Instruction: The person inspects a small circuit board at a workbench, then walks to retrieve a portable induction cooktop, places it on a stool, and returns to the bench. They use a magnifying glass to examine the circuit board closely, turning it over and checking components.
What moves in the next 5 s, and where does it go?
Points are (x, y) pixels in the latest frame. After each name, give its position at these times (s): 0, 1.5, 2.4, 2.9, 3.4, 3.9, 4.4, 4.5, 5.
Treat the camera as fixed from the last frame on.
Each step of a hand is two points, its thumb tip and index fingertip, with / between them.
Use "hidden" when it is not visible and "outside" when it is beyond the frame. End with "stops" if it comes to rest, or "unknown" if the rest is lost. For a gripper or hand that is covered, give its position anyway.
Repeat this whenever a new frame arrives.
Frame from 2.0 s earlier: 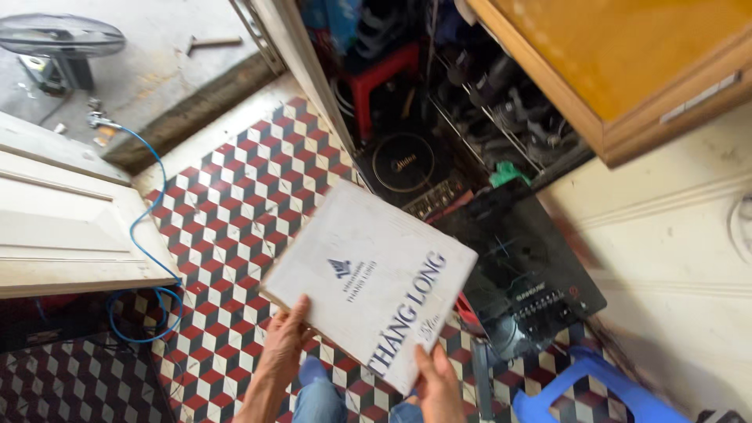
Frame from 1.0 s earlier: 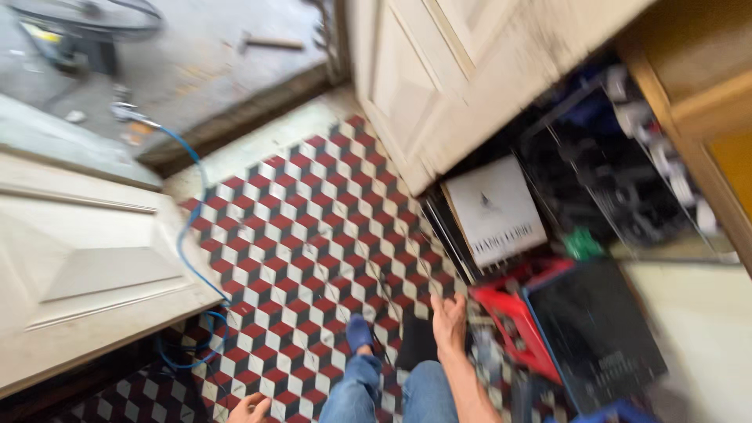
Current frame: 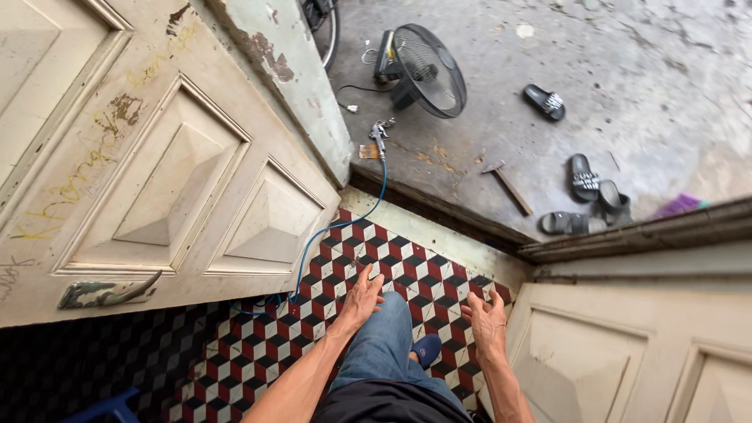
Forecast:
metal air spray gun with blue hose: (380, 133) (376, 153) (411, 122) (296, 220) outside outside outside outside outside
left hand: (379, 279)/(368, 267) (378, 147)/(373, 154) (310, 83)/(325, 78) (292, 239)/(240, 248) outside outside outside outside outside
right hand: (473, 295)/(491, 290) (436, 178)/(442, 181) (404, 112)/(400, 109) (299, 242)/(286, 239) (137, 410)/(139, 422) outside outside outside outside

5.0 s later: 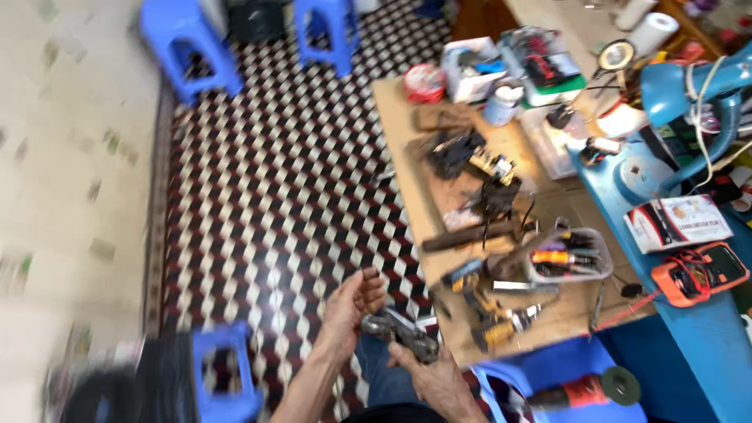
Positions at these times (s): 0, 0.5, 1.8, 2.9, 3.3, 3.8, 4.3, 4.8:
metal air spray gun with blue hose: (402, 334) (483, 301) (471, 257) (476, 274) (457, 286) (330, 325) outside outside
small circuit board: (493, 166) (493, 166) (465, 141) outside outside (309, 327) outside hidden
black power cord: hidden (512, 240) (512, 240) (578, 21) (517, 127) outside outside outside
left hand: (355, 275)/(370, 274) (485, 148)/(485, 151) (457, 139)/(462, 144) outside outside (432, 213)/(464, 390) unknown
right hand: (393, 347)/(389, 352) (472, 302)/(466, 306) (465, 247)/(458, 249) (468, 265)/(461, 262) (443, 277)/(440, 275) (355, 328)/(348, 318) outside outside

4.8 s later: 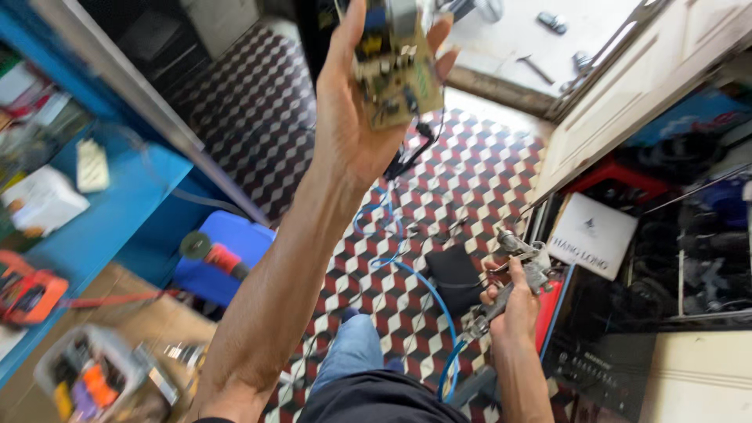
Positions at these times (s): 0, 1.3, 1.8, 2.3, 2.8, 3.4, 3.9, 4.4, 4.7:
metal air spray gun with blue hose: (525, 264) outside outside outside outside outside outside outside outside
small circuit board: (394, 65) outside outside outside outside outside outside outside outside
black power cord: (405, 153) (481, 67) hidden hidden hidden hidden hidden hidden hidden
left hand: (342, 28)/(398, 22) outside outside outside outside outside outside outside outside
right hand: (516, 259)/(504, 260) outside outside outside outside outside outside outside outside

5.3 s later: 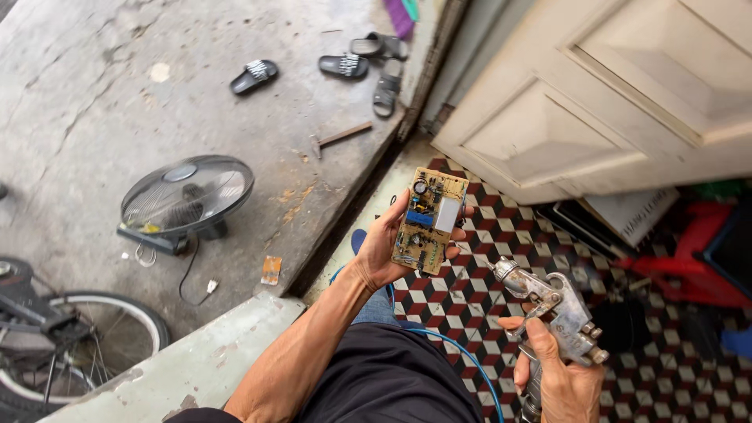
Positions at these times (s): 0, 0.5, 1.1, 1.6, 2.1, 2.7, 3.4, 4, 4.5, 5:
metal air spray gun with blue hose: (557, 311) (622, 421) outside outside (559, 270) (570, 266) (632, 184) (606, 197) (620, 198) (607, 195)
small circuit board: (430, 221) (550, 294) (659, 317) (705, 308) (421, 230) (345, 212) (494, 263) (500, 268) (491, 262) (501, 259)
black power cord: hidden hidden hidden hidden (504, 249) (391, 191) (518, 220) (522, 227) (510, 219) (521, 228)
left hand: (405, 188)/(454, 191) (543, 251)/(589, 281) (668, 277)/(689, 326) (705, 273)/(744, 285) (380, 221)/(431, 187) (306, 208)/(345, 183) (468, 266)/(479, 233) (479, 273)/(486, 245) (469, 266)/(477, 238) (478, 260)/(492, 234)
right hand: (535, 319)/(523, 314) outside/(616, 413) outside outside (587, 303)/(575, 306) (583, 276)/(580, 282) (630, 177)/(633, 182) (600, 197)/(601, 198) (609, 191)/(608, 194) (593, 204)/(606, 194)

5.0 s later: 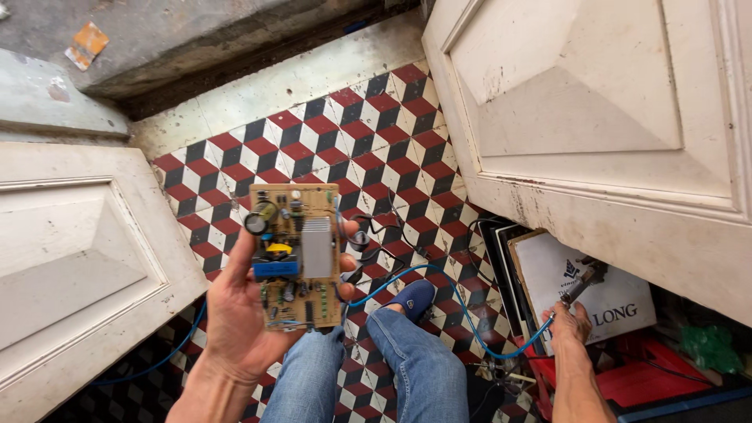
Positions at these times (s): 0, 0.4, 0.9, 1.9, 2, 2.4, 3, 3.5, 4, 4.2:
metal air spray gun with blue hose: (583, 280) (581, 254) (581, 254) (581, 254) (581, 254) (581, 254) (581, 254) (581, 254) (581, 254) hidden
small circuit board: (295, 256) (302, 270) hidden hidden hidden hidden hidden hidden hidden hidden
black power cord: (382, 229) hidden hidden outside outside outside hidden hidden hidden hidden
left hand: (247, 226)/(323, 204) (225, 211)/(345, 184) unknown
right hand: (554, 278)/(583, 278) (507, 294)/(531, 269) (442, 278)/(398, 249) outside outside outside outside outside unknown

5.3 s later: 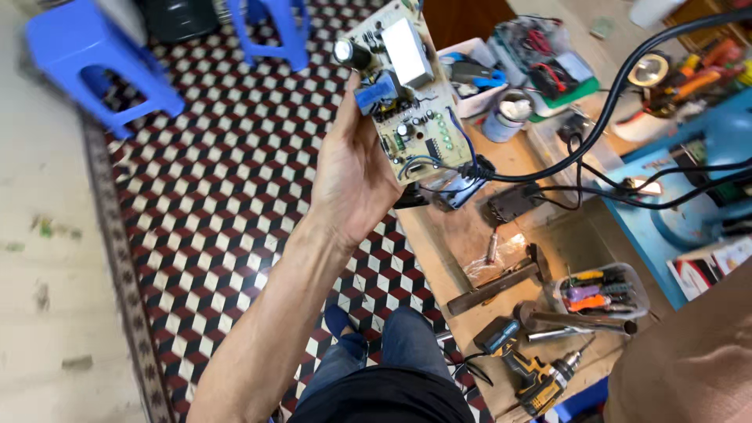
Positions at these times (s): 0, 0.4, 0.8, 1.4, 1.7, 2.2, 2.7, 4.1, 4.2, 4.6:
small circuit board: (408, 94) (464, 134) (486, 177) (520, 219) (531, 221) (554, 218) (554, 216) (545, 214) stops
black power cord: (611, 118) (579, 225) (543, 248) (573, 283) stops
left hand: (348, 84)/(400, 75) (445, 111)/(476, 123) (480, 154)/(496, 173) (520, 197)/(529, 219) (524, 205)/(533, 221) (552, 197)/(557, 214) (550, 197)/(558, 214) (533, 197)/(546, 212) stops
right hand: outside/(725, 118) (633, 202)/(610, 213) (559, 267)/(564, 273) (523, 251)/(532, 253) (532, 246)/(540, 248) (548, 248)/(555, 248) (539, 240)/(548, 241) (519, 239)/(531, 244) (519, 238)/(532, 243) (515, 230)/(524, 231)

